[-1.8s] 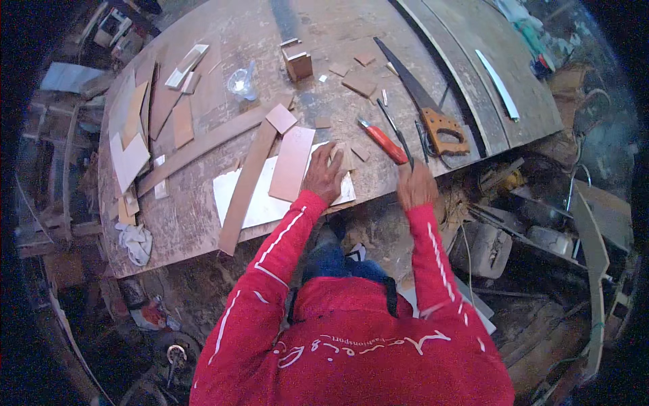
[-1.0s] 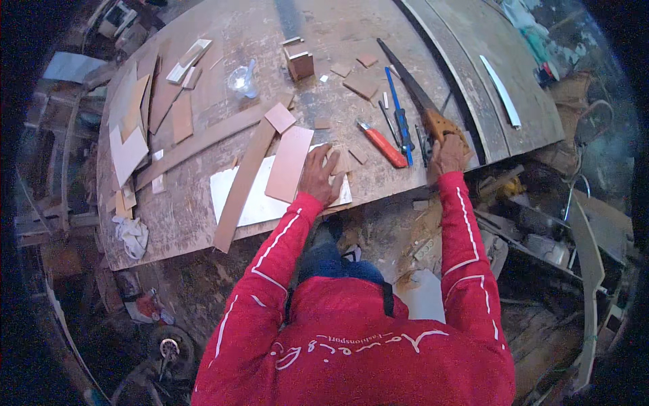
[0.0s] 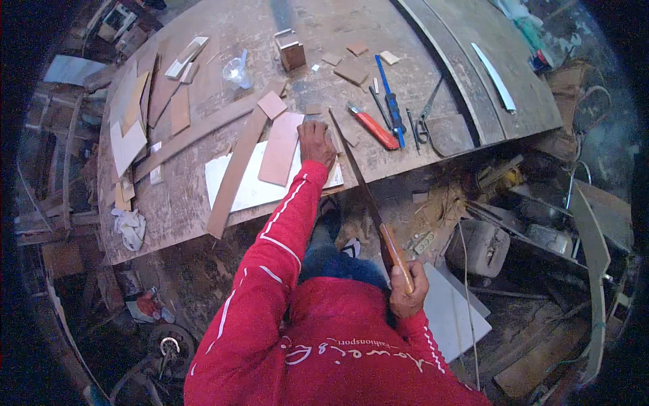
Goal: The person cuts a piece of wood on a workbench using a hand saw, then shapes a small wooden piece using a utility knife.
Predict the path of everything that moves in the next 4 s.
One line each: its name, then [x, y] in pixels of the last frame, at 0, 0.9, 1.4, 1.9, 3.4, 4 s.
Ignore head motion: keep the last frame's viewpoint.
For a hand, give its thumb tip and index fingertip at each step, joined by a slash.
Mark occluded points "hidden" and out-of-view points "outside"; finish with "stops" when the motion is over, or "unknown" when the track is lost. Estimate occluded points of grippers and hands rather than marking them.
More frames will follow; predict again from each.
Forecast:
hand saw with wooden handle: [373, 208] [373, 214] [371, 219] [366, 211] [359, 212] [355, 196]
left hand: [327, 134]/[326, 127] [328, 129]/[326, 127] [328, 128]/[326, 128] [328, 129]/[326, 129] [333, 156]/[327, 134] [335, 155]/[331, 132]
right hand: [395, 268]/[401, 274] [392, 274]/[399, 279] [387, 280]/[394, 282] [381, 272]/[388, 250] [375, 265]/[382, 241] [373, 239]/[376, 219]

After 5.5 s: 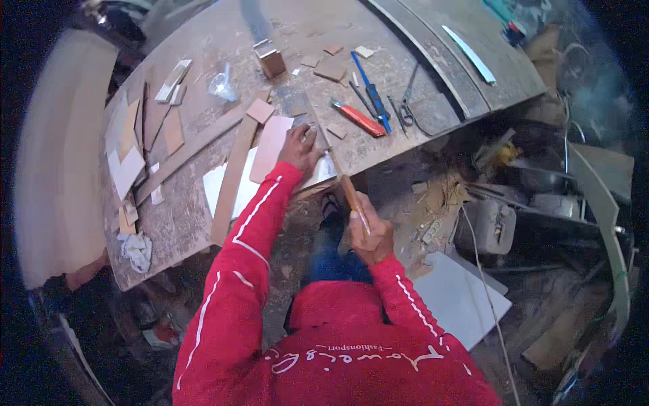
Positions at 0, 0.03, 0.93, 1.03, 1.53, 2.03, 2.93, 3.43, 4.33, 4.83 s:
hand saw with wooden handle: [335, 165] [335, 165] [349, 187] [352, 193] [355, 187] [361, 201] [346, 177] [361, 171] [358, 188] [350, 184]
right hand: [355, 214]/[360, 192] [354, 214]/[359, 193] [372, 233]/[374, 213] [374, 237]/[375, 217] [383, 246]/[390, 229] [382, 251]/[388, 234] [372, 231]/[376, 212] [384, 231]/[391, 210] [387, 240]/[390, 221] [377, 234]/[381, 215]

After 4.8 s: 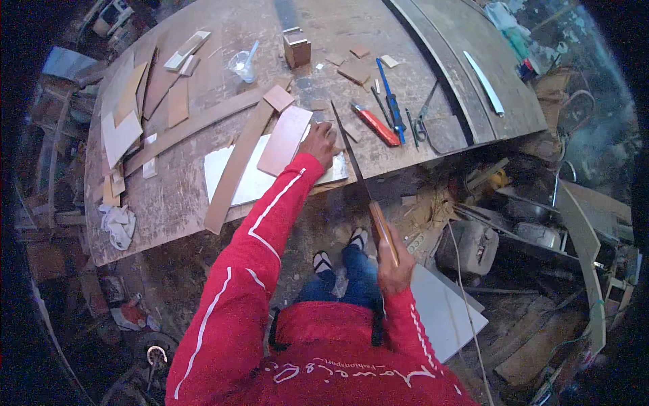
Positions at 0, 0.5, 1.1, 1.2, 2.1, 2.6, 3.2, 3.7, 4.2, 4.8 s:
hand saw with wooden handle: [365, 189] [363, 182] [363, 196] [365, 203] [359, 171] [361, 172] [367, 201] [361, 181] [368, 203] [368, 210]
right hand: [386, 241]/[390, 223] [382, 236]/[384, 219] [382, 247]/[384, 230] [384, 254]/[387, 236] [376, 215]/[379, 197] [380, 224]/[381, 208] [382, 247]/[383, 228] [380, 237]/[384, 217] [383, 251]/[386, 231] [386, 258]/[389, 237]

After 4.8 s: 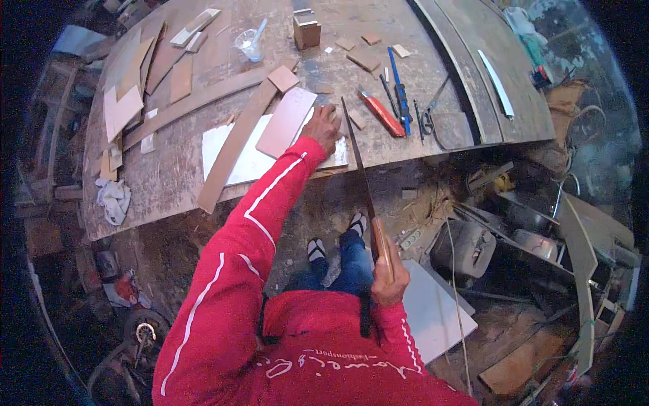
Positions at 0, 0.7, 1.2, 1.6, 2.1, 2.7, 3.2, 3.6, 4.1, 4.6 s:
hand saw with wooden handle: [369, 198] [369, 185] [367, 168] [369, 169] [368, 177] [369, 175] [369, 183] [371, 199] [368, 168] [370, 184]
right hand: [384, 250]/[389, 229] [383, 241]/[386, 221] [378, 216]/[383, 197] [380, 222]/[385, 202] [385, 237]/[388, 216] [383, 236]/[389, 217] [383, 239]/[388, 219] [385, 250]/[390, 229] [383, 227]/[388, 205] [384, 241]/[390, 220]

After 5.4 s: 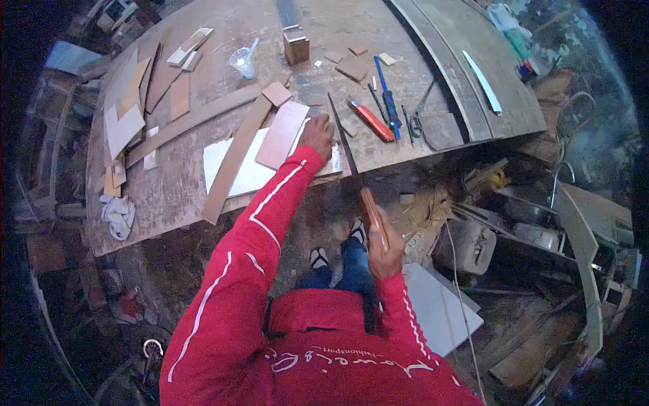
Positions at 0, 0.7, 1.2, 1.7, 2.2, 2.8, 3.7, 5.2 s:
hand saw with wooden handle: [358, 178] [362, 196] [356, 173] [360, 183] [364, 200] [357, 175] [361, 195] [361, 178]
right hand: [376, 227]/[380, 208] [379, 243]/[381, 224] [375, 219]/[379, 198] [380, 234]/[382, 215] [379, 237]/[379, 217] [377, 224]/[378, 204] [382, 244]/[384, 223] [378, 229]/[382, 210]

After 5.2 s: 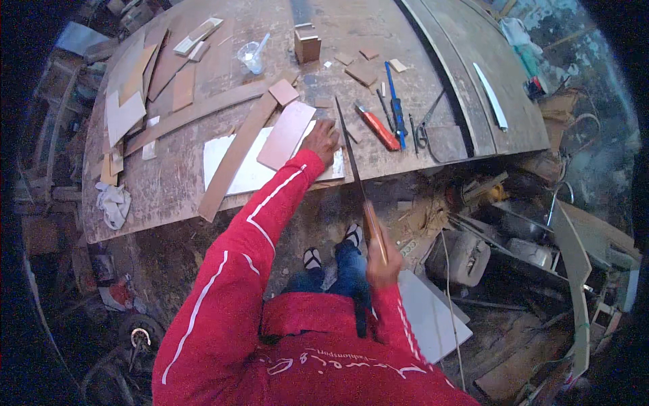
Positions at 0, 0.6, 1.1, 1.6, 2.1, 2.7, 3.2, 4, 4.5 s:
hand saw with wooden handle: [362, 187] [362, 194] [362, 181] [365, 194] [359, 177] [359, 173] [359, 187] [364, 191] [369, 173]
right hand: [376, 239]/[380, 220] [373, 241]/[376, 221] [376, 234]/[379, 215] [377, 244]/[379, 226] [375, 229]/[378, 212] [375, 229]/[377, 213] [372, 234]/[377, 215] [375, 240]/[379, 221] [385, 224]/[389, 206]

